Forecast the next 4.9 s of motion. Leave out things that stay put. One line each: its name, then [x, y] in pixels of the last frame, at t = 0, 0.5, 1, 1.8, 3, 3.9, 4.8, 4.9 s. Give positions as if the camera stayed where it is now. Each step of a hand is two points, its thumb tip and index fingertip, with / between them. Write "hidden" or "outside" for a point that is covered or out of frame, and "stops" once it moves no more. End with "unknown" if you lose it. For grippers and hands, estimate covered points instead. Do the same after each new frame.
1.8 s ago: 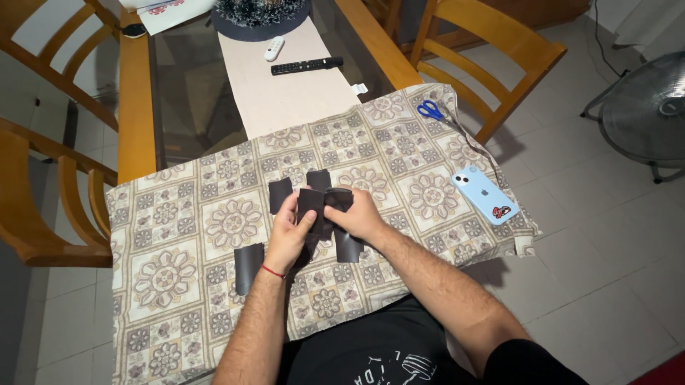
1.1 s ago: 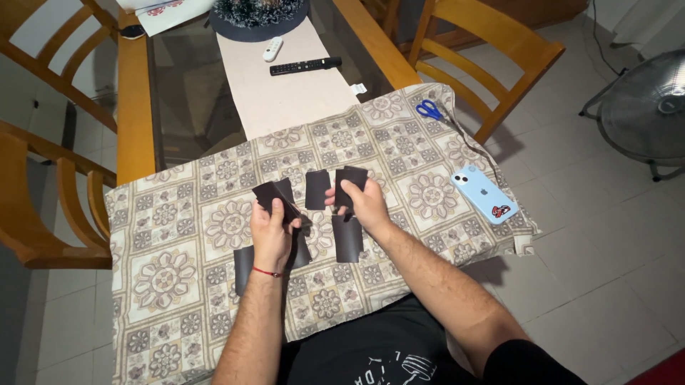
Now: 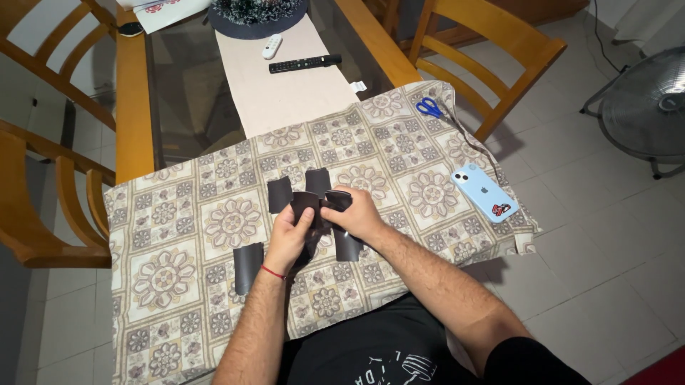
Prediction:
stack of black-and-white cards: [319, 203] [353, 183] [348, 181] [317, 203] [300, 206] [278, 201] [300, 203] [303, 204]
left hand: [310, 205]/[313, 206] [273, 195]/[275, 194] [280, 194]/[282, 192] [308, 206]/[313, 202] [295, 203]/[299, 191] [276, 197]/[282, 196] [302, 201]/[299, 194] [305, 203]/[305, 194]
right hand: [317, 211]/[326, 202] [347, 182]/[337, 184] [336, 182]/[333, 181] [317, 211]/[326, 202] [322, 197]/[327, 197] [337, 188]/[332, 194] [329, 189]/[330, 189] [328, 193]/[330, 195]

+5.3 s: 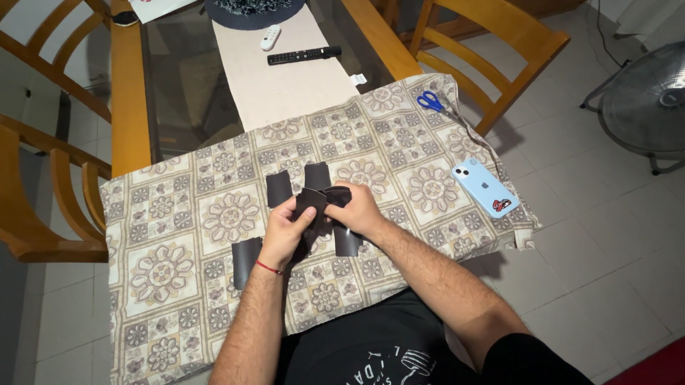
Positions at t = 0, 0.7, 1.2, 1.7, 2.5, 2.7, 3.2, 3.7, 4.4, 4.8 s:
stack of black-and-white cards: [316, 201] [272, 197] [274, 197] [305, 201] [275, 198] [260, 198] [286, 198] [305, 202] [329, 207] [327, 206]
left hand: [317, 207]/[317, 202] [269, 190]/[272, 188] [271, 190]/[277, 189] [302, 198]/[303, 187] [275, 191]/[278, 189] [253, 191]/[259, 190] [283, 194]/[282, 185] [307, 201]/[304, 194] [336, 221]/[292, 181] [345, 230]/[343, 198]
right hand: [325, 207]/[328, 203] [349, 175]/[337, 174] [340, 175]/[335, 167] [319, 200]/[325, 198] [334, 178]/[331, 187] [355, 167]/[341, 174] [325, 188]/[320, 183] [315, 211]/[310, 184] [315, 203]/[304, 196] [323, 216]/[311, 200]

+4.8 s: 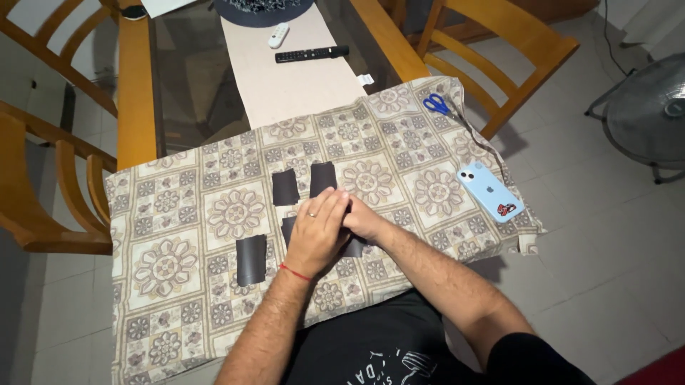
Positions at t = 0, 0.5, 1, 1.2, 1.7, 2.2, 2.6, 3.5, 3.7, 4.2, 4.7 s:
stack of black-and-white cards: [334, 202] [332, 200] [367, 161] stops
stack of black-and-white cards: [322, 176] [322, 176] [322, 176] [322, 176] [322, 163] [323, 185] [322, 191] [335, 192] [333, 194] [350, 181] [340, 190]
left hand: [349, 227]/[348, 195] [351, 225]/[297, 175] [305, 194]/[288, 182] [322, 199]/[316, 194] [328, 176]/[320, 176] [327, 188]/[316, 167] [338, 211]/[327, 190] [331, 205]/[314, 196] [326, 203]/[319, 204] [259, 193]/[269, 196] [311, 200]/[305, 199]
right hand: [327, 212]/[315, 196] [334, 191]/[325, 182] [364, 163]/[374, 149] [368, 162]/[377, 145] [382, 141]/[384, 139] [338, 166]/[331, 155] [325, 187]/[312, 176] [321, 204]/[324, 198] [316, 207]/[324, 200] [342, 185]/[337, 180] [330, 195]/[334, 185]

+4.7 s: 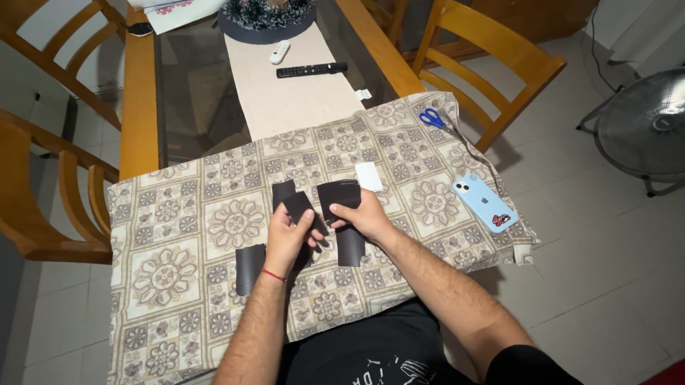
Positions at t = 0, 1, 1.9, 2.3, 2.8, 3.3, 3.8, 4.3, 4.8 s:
stack of black-and-white cards: [339, 199] [340, 205] [347, 196] [329, 204] [345, 202] [352, 193] [350, 195] [342, 201] [325, 209]
left hand: [311, 210]/[305, 209] [314, 206]/[315, 210] [298, 202]/[293, 203] [322, 216]/[318, 204] [299, 206]/[299, 204] [282, 206]/[270, 200] [280, 205]/[273, 198] [303, 207]/[295, 191] [316, 212]/[318, 209]
right hand: [330, 206]/[333, 196] [323, 222]/[328, 213] [332, 198]/[335, 195] [327, 213]/[332, 205] [328, 207]/[331, 214] [345, 194]/[335, 191] [339, 198]/[336, 193] [328, 205]/[332, 201] [325, 218]/[333, 213]

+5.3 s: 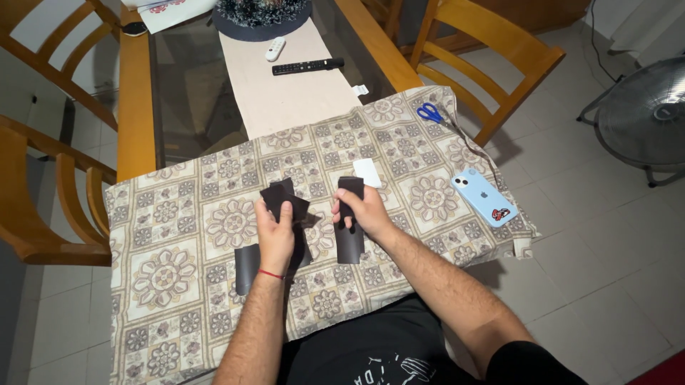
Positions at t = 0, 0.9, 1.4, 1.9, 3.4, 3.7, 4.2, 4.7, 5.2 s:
stack of black-and-white cards: [350, 195] [350, 191] [339, 199] [322, 206] [319, 203] [320, 206] [290, 203] [268, 204] [286, 201]
left hand: [281, 202]/[273, 196] [278, 200]/[276, 194] [311, 207]/[310, 191] [310, 209]/[315, 205] [312, 210]/[312, 195] [320, 211]/[323, 209] [292, 201]/[293, 200] [266, 200]/[273, 200] [280, 197]/[282, 192]
right hand: [338, 190]/[335, 197] [339, 194]/[334, 189] [325, 207]/[328, 198] [322, 214]/[332, 211] [325, 212]/[328, 200] [323, 218]/[328, 205] [334, 195]/[333, 199] [338, 194]/[334, 186] [327, 203]/[330, 198]

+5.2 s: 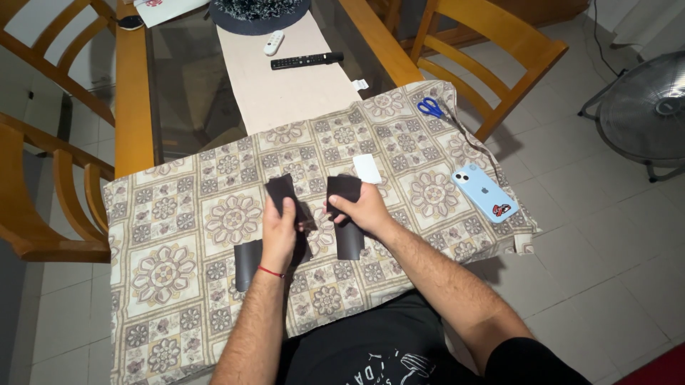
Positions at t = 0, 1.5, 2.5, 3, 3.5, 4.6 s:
stack of black-and-white cards: [285, 198] [291, 201] [311, 201] [319, 204] [293, 202] [320, 204]
left hand: [279, 194]/[281, 188] [287, 198]/[288, 197] [307, 205]/[305, 186] [319, 208]/[323, 202] [287, 197]/[287, 194] [317, 206]/[320, 204]
right hand: [327, 199]/[329, 194] [337, 191]/[329, 188] [327, 204]/[330, 194] [322, 215]/[327, 202] [336, 195]/[327, 193] [321, 211]/[326, 205]

